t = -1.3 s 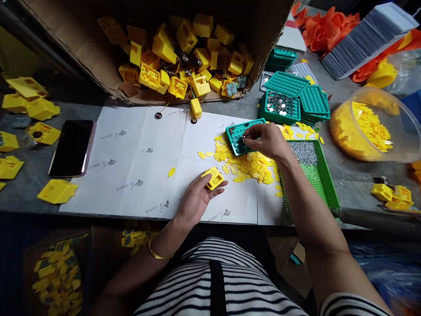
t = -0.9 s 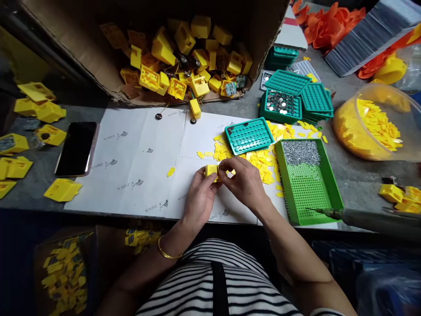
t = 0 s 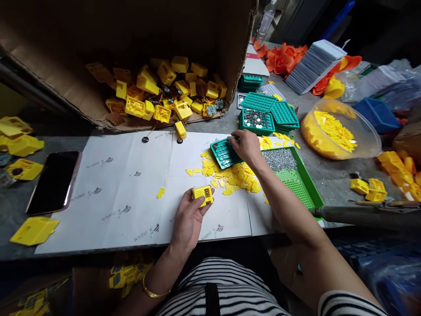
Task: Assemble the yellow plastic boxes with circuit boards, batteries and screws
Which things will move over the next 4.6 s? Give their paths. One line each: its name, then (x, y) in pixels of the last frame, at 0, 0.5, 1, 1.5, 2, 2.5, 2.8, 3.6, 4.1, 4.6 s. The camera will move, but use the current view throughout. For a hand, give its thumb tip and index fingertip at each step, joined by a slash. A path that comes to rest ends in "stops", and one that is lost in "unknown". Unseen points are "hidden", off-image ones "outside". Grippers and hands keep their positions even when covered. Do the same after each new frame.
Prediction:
yellow plastic box: (203, 195) (199, 192) (198, 195) (200, 197) (204, 215) (187, 219) (193, 219) (223, 215) (220, 220) (220, 219)
flat yellow battery cover: hidden hidden hidden hidden hidden hidden (203, 170) (227, 214) (224, 218) (223, 216)
silver button battery: hidden (208, 176) (206, 184) (204, 193) (206, 211) (189, 214) hidden hidden hidden hidden
left hand: (205, 194)/(200, 189) (196, 187)/(198, 181) (201, 192)/(199, 184) (198, 194)/(201, 187) (203, 210)/(200, 202) (187, 215)/(187, 206) (193, 213)/(192, 206) (221, 213)/(222, 202) (220, 215)/(220, 209) (221, 217)/(217, 207)
right hand: (229, 139)/(229, 138) (211, 172)/(210, 173) (209, 192)/(207, 195) (205, 193)/(202, 189) (212, 214)/(205, 203) (187, 169)/(186, 169) (201, 175)/(199, 174) (230, 214)/(227, 210) (227, 218)/(222, 212) (228, 221)/(224, 217)

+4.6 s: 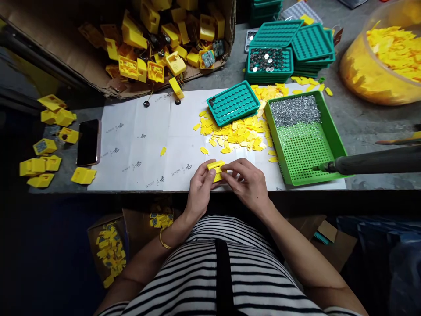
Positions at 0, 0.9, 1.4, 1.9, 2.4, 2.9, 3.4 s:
yellow plastic box: (216, 170) (211, 165) (218, 170) (218, 173) (215, 172) (232, 178) (253, 181)
gray electric screwdriver: (378, 162) (378, 162) (378, 162) (378, 162) (378, 162) outside outside
flat yellow battery cover: (219, 168) (216, 165) (223, 167) (220, 171) (228, 174) (236, 177) (257, 179)
left hand: (216, 167)/(216, 161) (214, 168)/(209, 159) (211, 166)/(215, 160) (216, 169)/(219, 163) (215, 166)/(218, 164) (236, 175)/(237, 173) (257, 174)/(256, 173)
right hand: (224, 172)/(221, 169) (214, 175)/(218, 171) (227, 167)/(228, 165) (226, 169)/(220, 169) (227, 174)/(215, 170) (376, 179)/(399, 138) (405, 107)/(374, 94)

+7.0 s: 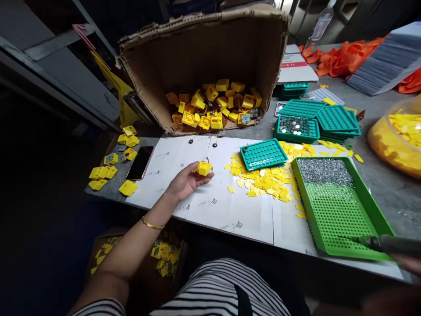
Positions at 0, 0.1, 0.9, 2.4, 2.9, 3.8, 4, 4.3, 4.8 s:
yellow plastic box: (204, 169) (199, 179) (221, 220) (224, 215) (224, 218) (223, 223) (220, 217) stops
small circuit board: hidden hidden (222, 208) (232, 201) (234, 204) (240, 216) (237, 219) (236, 220) (234, 223)
left hand: (201, 161)/(207, 165) (194, 169)/(206, 173) (217, 215)/(224, 214) (219, 210)/(229, 205) (231, 227)/(228, 209) (232, 222)/(229, 215) (227, 215)/(224, 209) (221, 214)/(221, 205) (222, 216)/(219, 205)

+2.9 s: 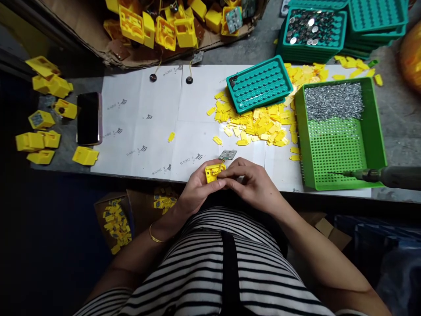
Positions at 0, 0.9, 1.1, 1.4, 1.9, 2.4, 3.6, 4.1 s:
yellow plastic box: (215, 173) (215, 177) (211, 172) (209, 172) (207, 172) (215, 175) (216, 181) (217, 183)
small circuit board: (228, 154) (235, 168) (232, 173) (230, 172) (228, 176) (235, 166) hidden hidden
left hand: (225, 180)/(221, 162) (226, 175)/(222, 168) (220, 168)/(216, 161) (212, 168)/(212, 158) (213, 170)/(209, 158) (208, 166)/(216, 161) (219, 183)/(222, 168) (216, 188)/(222, 170)
right hand: (224, 179)/(217, 178) (233, 168)/(232, 164) (230, 177)/(226, 171) (230, 172)/(233, 155) (226, 181)/(226, 166) (231, 171)/(235, 153) (224, 198)/(216, 191) (228, 197)/(221, 190)

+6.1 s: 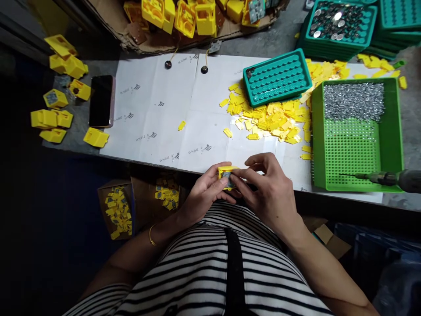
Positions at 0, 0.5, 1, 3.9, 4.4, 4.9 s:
yellow plastic box: (227, 177) (227, 176) (261, 170) (291, 170) (280, 159) (264, 161)
gray electric screwdriver: (407, 180) (407, 180) hidden outside outside outside
small circuit board: (226, 178) (225, 176) (261, 170) (291, 171) (279, 160) hidden
left hand: (229, 177)/(232, 164) (231, 175)/(233, 163) (265, 170)/(267, 164) (300, 170)/(300, 171) (276, 144)/(289, 150) (264, 161)/(266, 145)

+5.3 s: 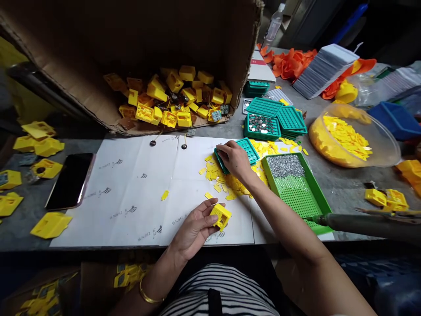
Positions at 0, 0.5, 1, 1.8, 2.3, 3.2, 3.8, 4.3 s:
yellow plastic box: (220, 216) (211, 207) (214, 206) (204, 192) (205, 198) (203, 199) (200, 196) (196, 196)
left hand: (219, 215)/(216, 200) (210, 206)/(210, 193) (213, 203)/(211, 192) (206, 190)/(199, 183) (208, 199)/(200, 190) (205, 198)/(201, 188) (203, 192)/(201, 186) (196, 188)/(195, 184)
right hand: (220, 151)/(215, 148) (229, 155)/(224, 156) (228, 156)/(225, 156) (212, 191)/(207, 195) (215, 197)/(213, 200) (208, 194)/(207, 193) (220, 148)/(216, 144) (212, 168)/(213, 167)

